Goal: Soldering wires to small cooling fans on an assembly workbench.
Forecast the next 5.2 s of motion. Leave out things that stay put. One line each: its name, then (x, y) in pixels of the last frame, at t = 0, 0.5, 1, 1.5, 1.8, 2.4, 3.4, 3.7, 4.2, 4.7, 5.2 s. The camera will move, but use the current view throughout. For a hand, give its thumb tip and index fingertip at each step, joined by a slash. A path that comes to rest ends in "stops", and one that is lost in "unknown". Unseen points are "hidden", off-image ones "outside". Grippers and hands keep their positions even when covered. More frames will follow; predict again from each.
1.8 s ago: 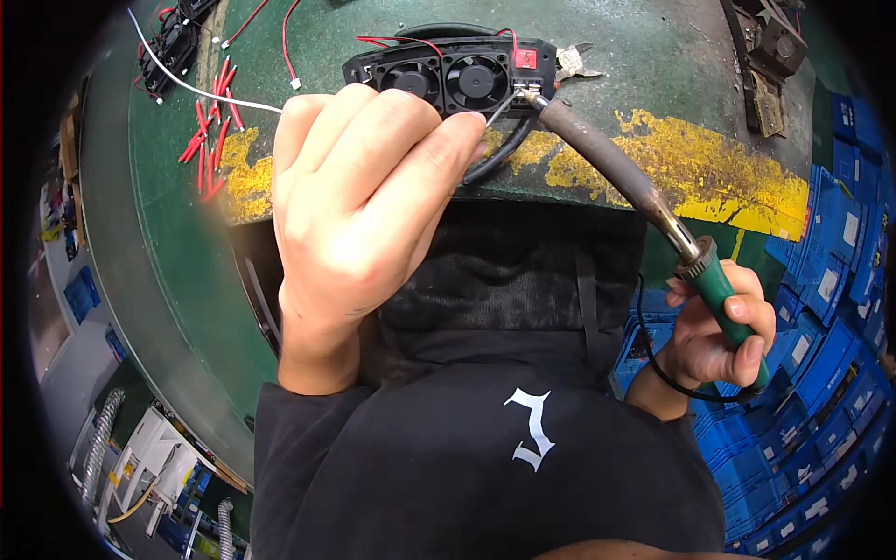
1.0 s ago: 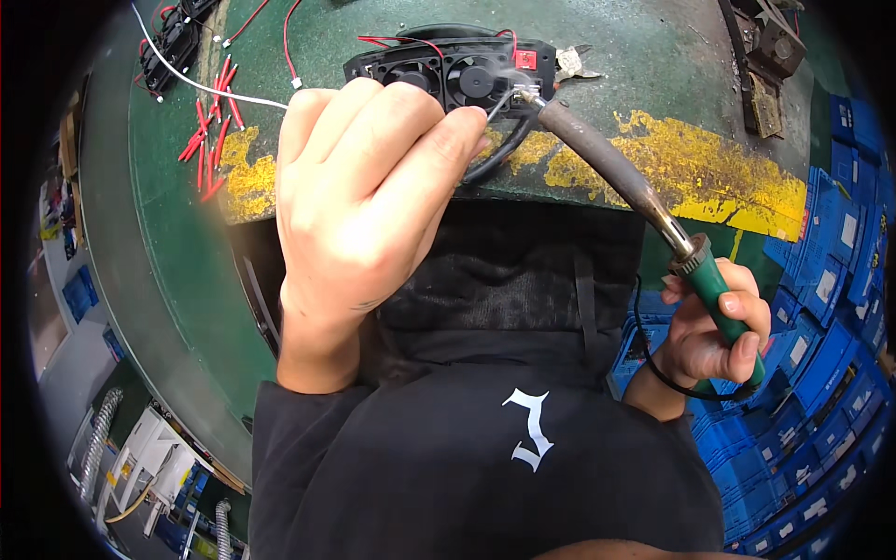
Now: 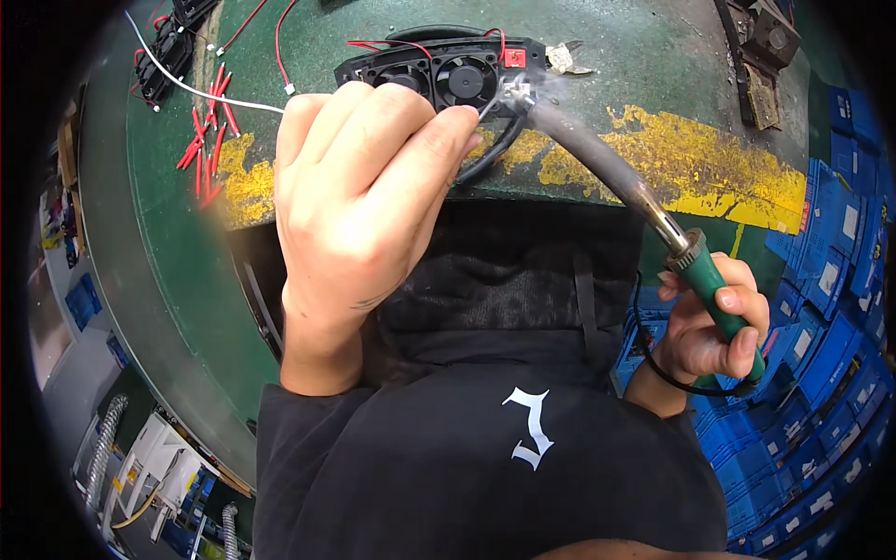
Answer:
green-handled soldering iron: (657, 216) (660, 217) (669, 222) (663, 221) (662, 221) (663, 222) (694, 216) (707, 215) (713, 222) (739, 184) (721, 87)
black dual-fan panel: (438, 74) (438, 74) (438, 74) (438, 74) (438, 74) (438, 74) (438, 74) (434, 79) (457, 33) outside outside
silver solder wire: (262, 106) (268, 107) (277, 104) (286, 93) (299, 90) (303, 83) outside stops
black-handled cutting pliers: (515, 125) (515, 125) (515, 125) (515, 125) (515, 125) (515, 125) (515, 125) (521, 116) (561, 59) (603, 15) (594, 6)
left hand: (459, 138)/(460, 119) (455, 149)/(468, 125) (470, 152)/(475, 130) (481, 141)/(480, 125) (478, 141)/(480, 125) (478, 133)/(485, 116) (404, 140)/(413, 58) (409, 125)/(415, 35) (440, 73)/outside (486, 8)/outside (342, 70)/(347, 19)
right hand: (756, 343)/(721, 291) (756, 347)/(722, 292) (759, 349)/(728, 294) (751, 344)/(722, 289) (753, 343)/(722, 287) (756, 345)/(722, 289) (768, 339)/(746, 286) (775, 344)/(758, 289) (770, 353)/(756, 302) (792, 314)/(780, 257) (796, 195)/(775, 149)

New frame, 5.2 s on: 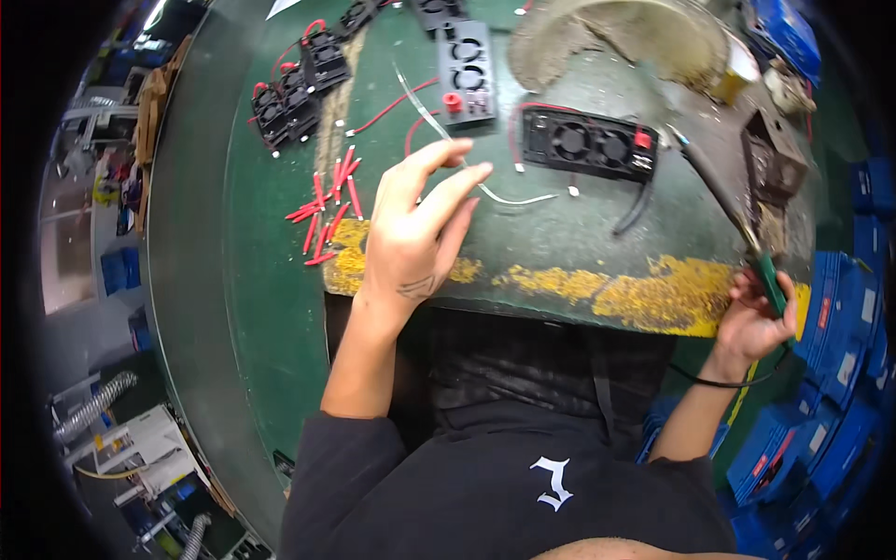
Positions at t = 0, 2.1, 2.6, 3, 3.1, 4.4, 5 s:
green-handled soldering iron: (739, 221) (714, 277) stops
left hand: (463, 198)/(479, 162) (600, 168)/(615, 144) (616, 167)/(628, 147) stops
right hand: (793, 306)/(778, 271) (775, 370)/(754, 324) (775, 378)/(755, 331) (764, 383)/(748, 335) stops

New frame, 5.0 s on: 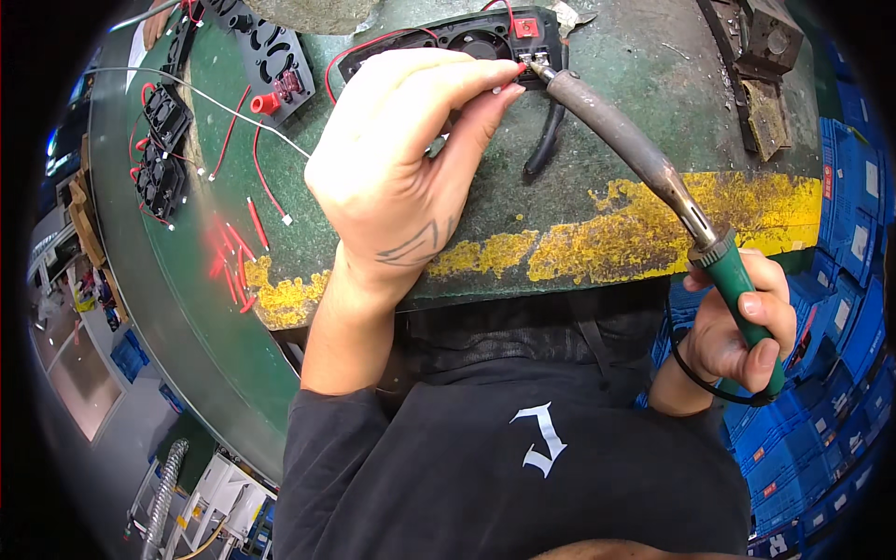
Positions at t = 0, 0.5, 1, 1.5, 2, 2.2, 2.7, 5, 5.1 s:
green-handled soldering iron: (687, 211) (685, 209) (686, 209) (687, 212) (687, 221) (718, 213) (727, 174) (708, 201) (705, 201)
left hand: (492, 84)/(495, 59) (487, 83)/(495, 61) (496, 78)/(509, 54) (497, 76)/(510, 53) (492, 75)/(503, 50) stops
right hand: (770, 362)/(748, 292) (772, 356)/(745, 289) (774, 354)/(746, 287) (771, 355)/(747, 291) (773, 360)/(747, 302) (795, 338)/(779, 282) (797, 294)/(781, 241) (802, 322)/(774, 266) (801, 321)/(773, 264)

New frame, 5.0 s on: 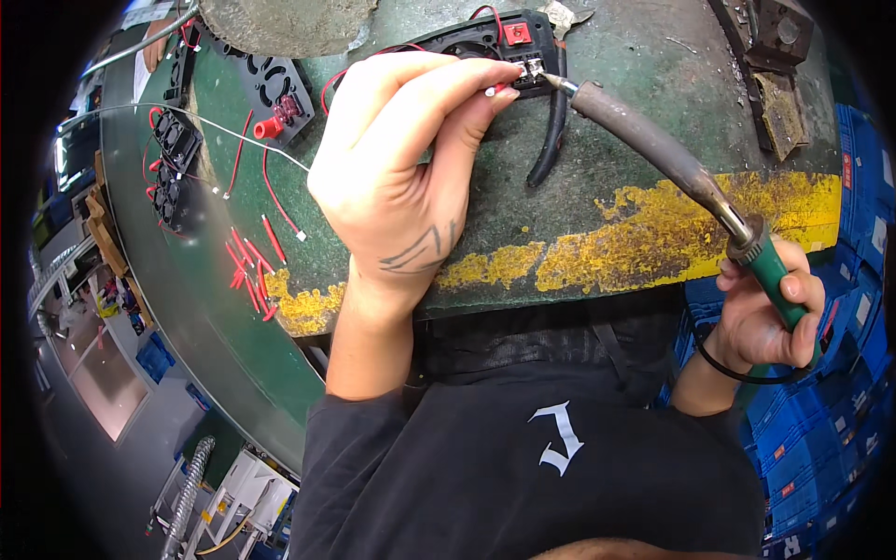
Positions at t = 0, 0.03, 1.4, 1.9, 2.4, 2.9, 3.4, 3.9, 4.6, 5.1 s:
green-handled soldering iron: (721, 206) (719, 206) (721, 205) (718, 205) (716, 204) (727, 183) (723, 186) (724, 200) (711, 209) (711, 207)
black dual-fan panel: (447, 48) (447, 48) (447, 48) (447, 48) (447, 48) (447, 48) (447, 48) (439, 81) stops
right hand: (816, 337)/(789, 278) (815, 336)/(787, 276) (814, 336)/(789, 276) (812, 335)/(786, 275) (811, 332)/(785, 274) (815, 297)/(792, 246) (815, 291)/(788, 248) (815, 320)/(787, 271) (803, 353)/(778, 290) (802, 351)/(779, 288)

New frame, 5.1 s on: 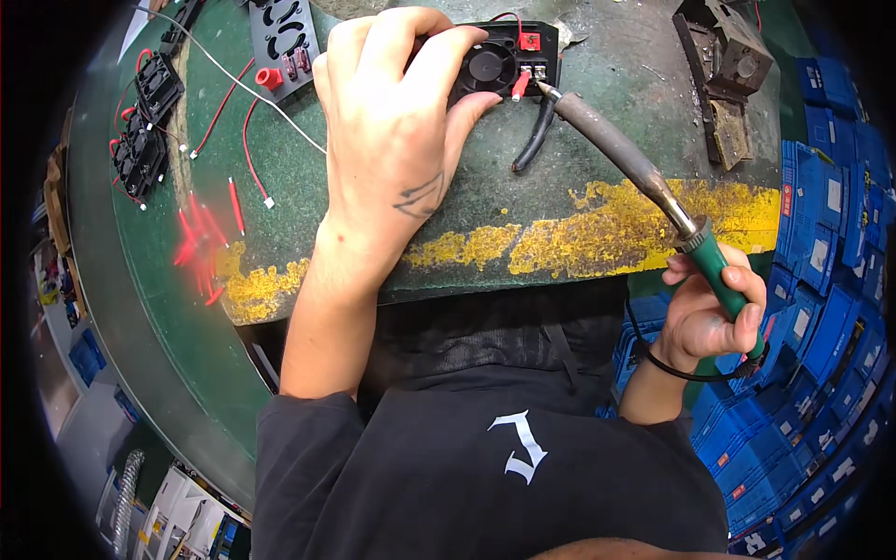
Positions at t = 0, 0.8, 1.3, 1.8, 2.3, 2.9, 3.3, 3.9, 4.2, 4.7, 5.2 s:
green-handled soldering iron: (668, 203) (671, 205) (676, 204) (706, 198) (782, 244) (751, 241) (764, 271) (760, 246) (754, 256) (761, 268) (751, 261)
short red wire: (521, 85) (523, 81) (520, 80) (519, 70) (513, 61) stops
left hand: (486, 96)/(495, 31) (494, 93)/(498, 31) (489, 93)/(496, 30) (481, 88)/(482, 28) stops
right hand: (758, 318)/(731, 266) (759, 322)/(732, 269) (761, 322)/(735, 268) (775, 307)/(757, 260) (797, 349)/(792, 305) (777, 324)/(767, 286) (782, 369)/(776, 328) (784, 349)/(776, 306) (769, 353)/(764, 310) (774, 369)/(769, 325) (773, 358)/(765, 316)

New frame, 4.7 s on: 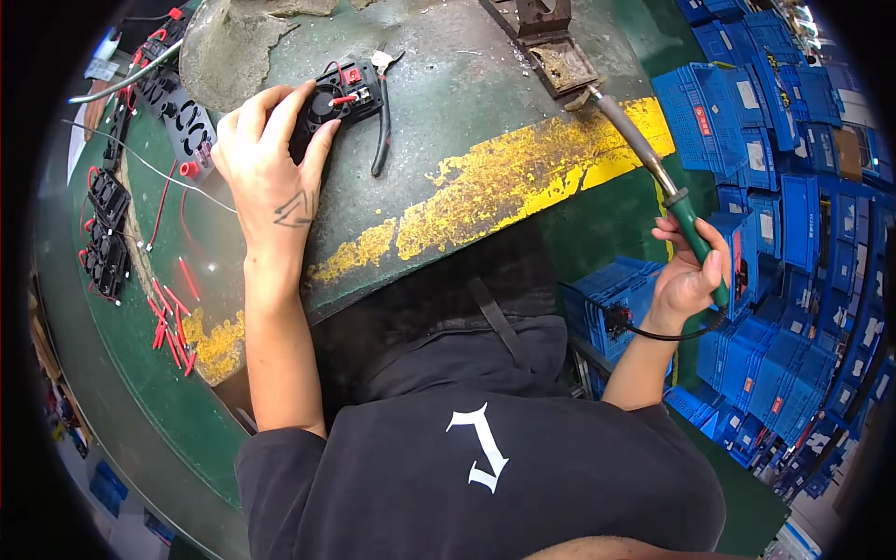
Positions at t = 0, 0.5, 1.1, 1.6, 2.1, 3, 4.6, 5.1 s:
green-handled soldering iron: (658, 168) (645, 167) (646, 148) (649, 144) (650, 149) (648, 142) (654, 150) (654, 152)
right hand: (719, 251)/(696, 216) (713, 241)/(687, 210) (713, 226)/(686, 194) (713, 210)/(686, 186) (690, 228)/(689, 199) (686, 240)/(685, 215) (692, 234)/(701, 208) (683, 243)/(687, 237)

